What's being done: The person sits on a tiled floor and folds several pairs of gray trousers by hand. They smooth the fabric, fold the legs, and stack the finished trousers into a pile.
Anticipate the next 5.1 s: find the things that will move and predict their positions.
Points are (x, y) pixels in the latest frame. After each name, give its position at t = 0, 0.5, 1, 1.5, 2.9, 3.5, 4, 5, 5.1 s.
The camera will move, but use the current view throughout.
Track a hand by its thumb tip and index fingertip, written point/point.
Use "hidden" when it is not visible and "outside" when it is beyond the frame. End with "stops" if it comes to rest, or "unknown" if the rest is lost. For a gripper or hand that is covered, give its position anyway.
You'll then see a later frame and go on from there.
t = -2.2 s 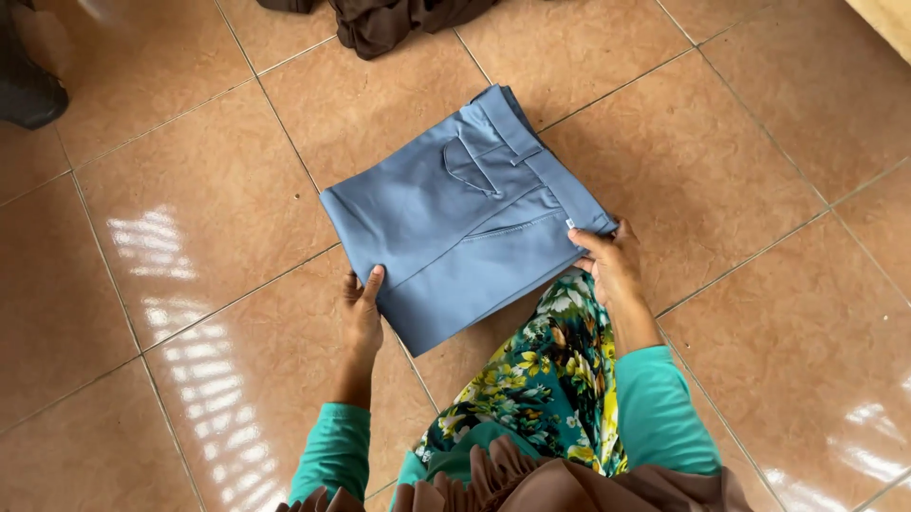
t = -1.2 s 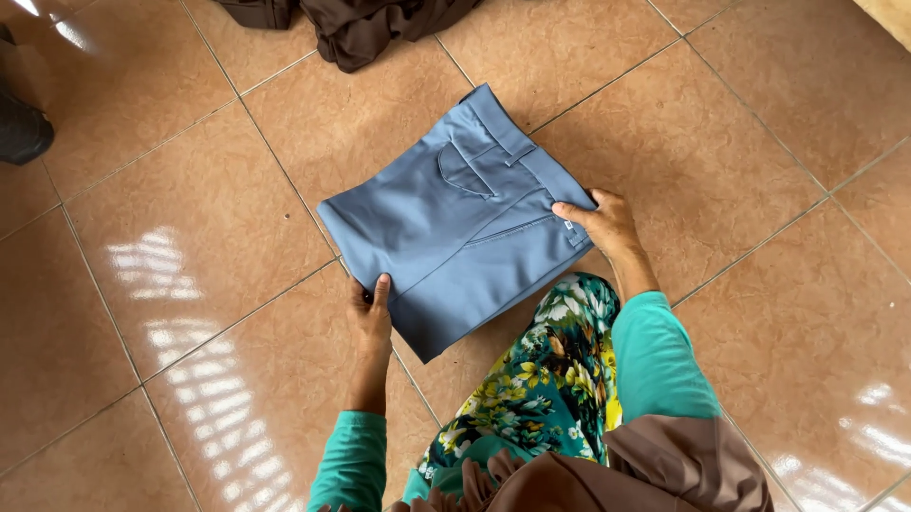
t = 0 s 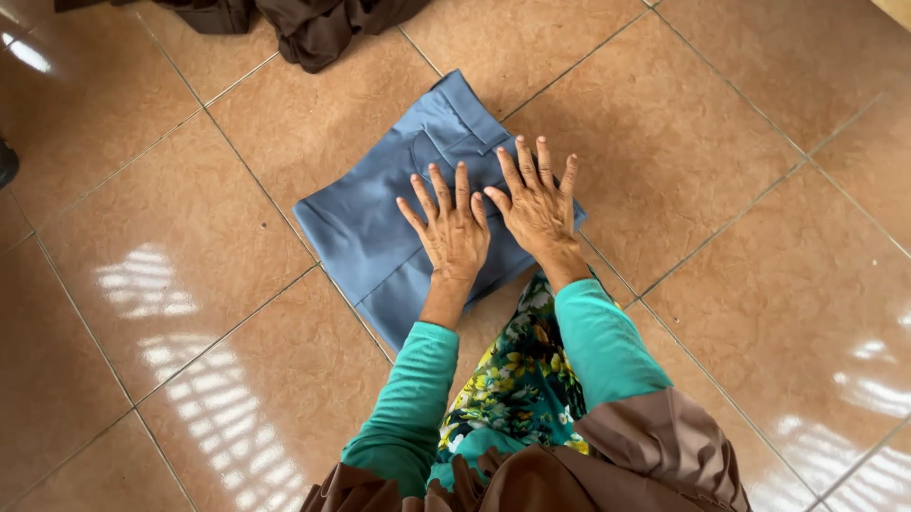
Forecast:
gray trousers: hidden hidden hidden hidden outside outside outside (861, 507) outside
left hand: (477, 196)/(461, 164) (534, 193)/(521, 158) (640, 224)/(640, 188) (723, 306)/(730, 271) outside outside (896, 504)/(850, 463) (780, 343)/(793, 341) (862, 320)/(869, 329)
right hand: (488, 189)/(502, 149) (545, 191)/(568, 149) (643, 223)/(680, 193) (727, 308)/(770, 294) outside outside outside outside outside

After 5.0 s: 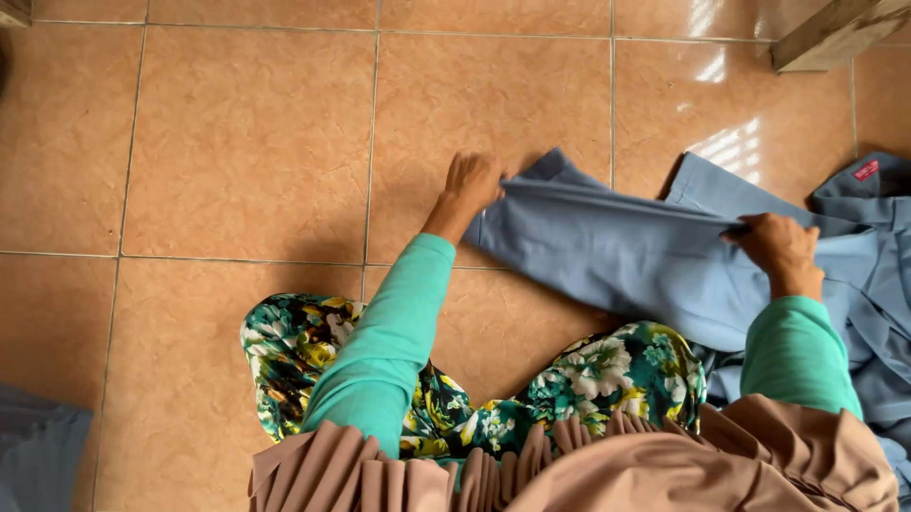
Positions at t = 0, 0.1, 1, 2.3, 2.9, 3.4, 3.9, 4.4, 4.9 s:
gray trousers: (641, 256) (664, 236) (439, 196) (359, 239) (385, 194) (386, 207) (386, 214) (393, 211) (385, 213)
left hand: (498, 189)/(502, 179) (500, 131)/(511, 133) (343, 264)/(337, 277) (282, 238)/(286, 257) (251, 131)/(260, 157) (240, 234)/(252, 253) (265, 251)/(230, 256) (427, 252)/(420, 229) (433, 203)/(431, 176)
right hand: (724, 233)/(735, 233) (764, 205)/(770, 193) (505, 269)/(487, 246) (511, 348)/(516, 330) (618, 227)/(600, 209) (547, 287)/(530, 273) (597, 255)/(607, 228) (596, 271)/(641, 247) (555, 227)/(563, 202)

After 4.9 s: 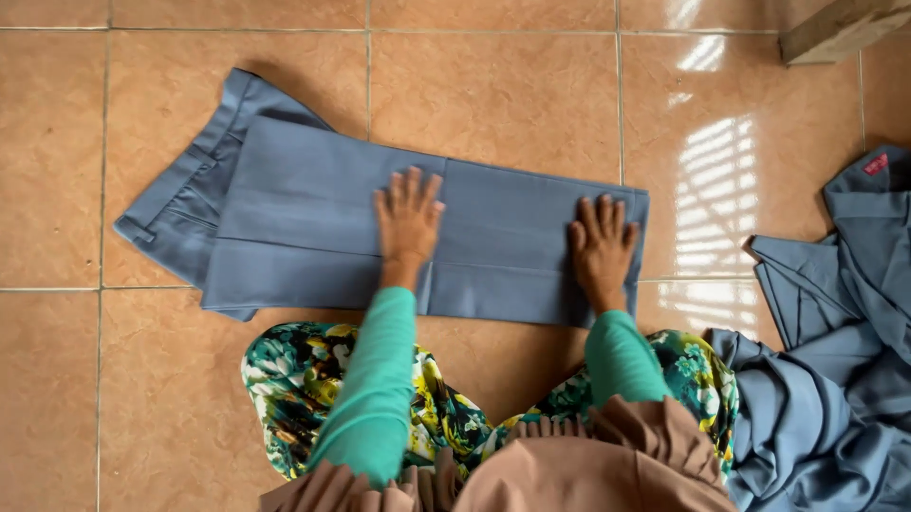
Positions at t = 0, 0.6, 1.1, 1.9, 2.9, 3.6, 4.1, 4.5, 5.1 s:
gray trousers: (391, 220) (396, 220) (399, 219) (391, 219) (403, 245) (392, 230) (392, 230) (395, 231) (391, 262)
left hand: (442, 208)/(439, 179) (441, 170)/(443, 155) (438, 158)/(433, 159) (438, 250)/(435, 233) (493, 253)/(512, 258) (490, 287)/(482, 260) (479, 260)/(462, 229) (449, 258)/(441, 229) (443, 305)/(431, 274)
right hand: (571, 227)/(579, 201) (628, 207)/(640, 195) (630, 196)/(643, 192) (599, 273)/(630, 265) (515, 271)/(537, 231) (536, 271)/(554, 247) (585, 261)/(609, 239) (615, 253)/(632, 235) (601, 304)/(607, 298)

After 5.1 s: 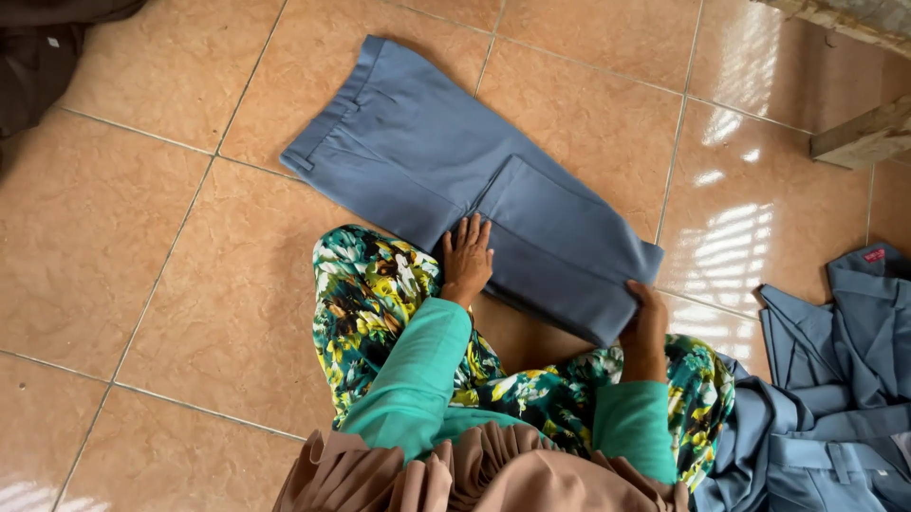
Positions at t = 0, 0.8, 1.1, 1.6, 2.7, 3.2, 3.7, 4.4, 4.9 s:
gray trousers: (470, 192) (522, 216) (528, 217) (575, 226) (543, 222) stops
left hand: (492, 252)/(489, 225) (503, 306)/(493, 292) (524, 291)/(526, 306) (486, 235)/(475, 226) (507, 260)/(516, 225) (497, 246)/(496, 219) (494, 245)/(499, 216) (493, 247)/(496, 219) (486, 267)/(447, 243)
right hand: (629, 284)/(633, 285) (540, 218)/(546, 211) (543, 283)/(548, 258) (601, 295)/(608, 265) (519, 260)/(521, 235) (554, 231)/(568, 208) (590, 188)/(605, 169) (585, 249)/(598, 228) (542, 292)/(569, 254)

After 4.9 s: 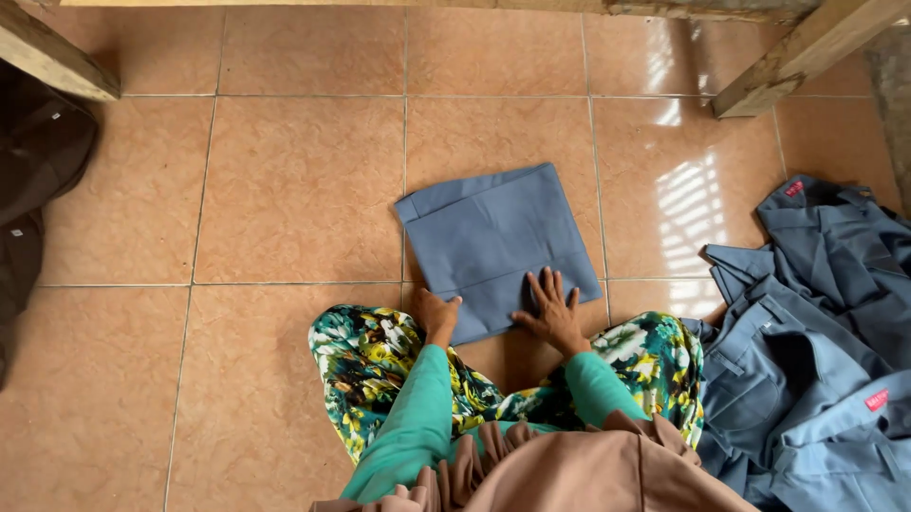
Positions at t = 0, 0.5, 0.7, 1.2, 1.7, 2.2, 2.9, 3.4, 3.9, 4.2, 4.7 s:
gray trousers: (498, 249) (482, 274) (458, 285) (496, 240) (490, 251) (477, 264) (194, 361) (243, 370) (226, 362) stops
left hand: (461, 298)/(421, 287) (472, 300)/(447, 294) (476, 272)/(435, 265) (506, 320)/(510, 343) (505, 311)/(484, 318) (454, 310)/(453, 294) (211, 436)/(207, 430) (275, 453)/(261, 459) (259, 374)/(220, 365) (272, 367)/(240, 355) (273, 339)/(241, 331)
right hand: (513, 313)/(528, 270) (549, 330)/(530, 287) (522, 331)/(516, 323) (529, 308)/(534, 298) (541, 272)/(546, 278) (555, 224)/(566, 235) (254, 287)/(279, 265) (305, 325)/(319, 289) (271, 337)/(248, 307) (278, 351)/(259, 321) (291, 323)/(277, 292)

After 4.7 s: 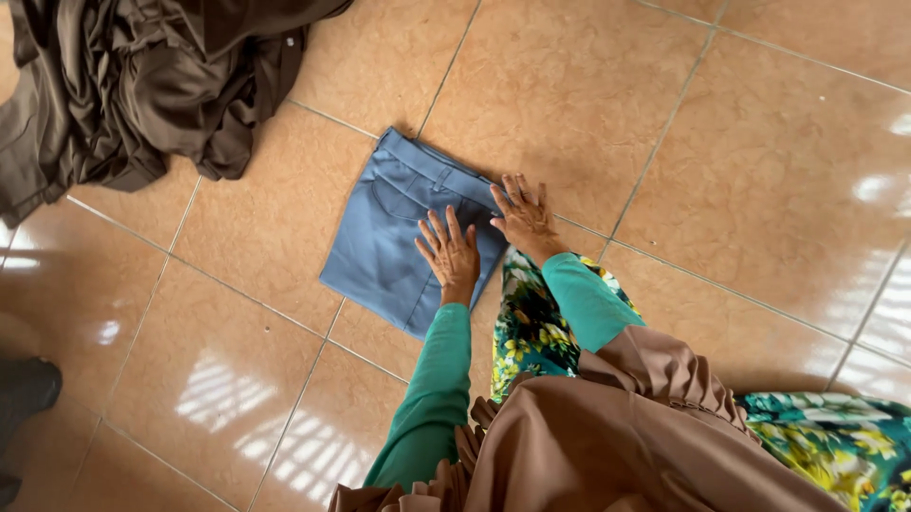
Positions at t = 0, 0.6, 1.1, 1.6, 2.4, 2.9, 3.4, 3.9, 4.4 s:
left hand: (473, 228)/(448, 207) (546, 198)/(523, 179) (663, 229)/(640, 209) (848, 320)/(832, 291) outside outside (815, 283)/(820, 273) outside (794, 252)/(776, 240)
right hand: (493, 220)/(493, 185) (571, 209)/(587, 175) (674, 248)/(702, 220) (874, 349)/outside outside outside outside outside (800, 339)/(830, 324)

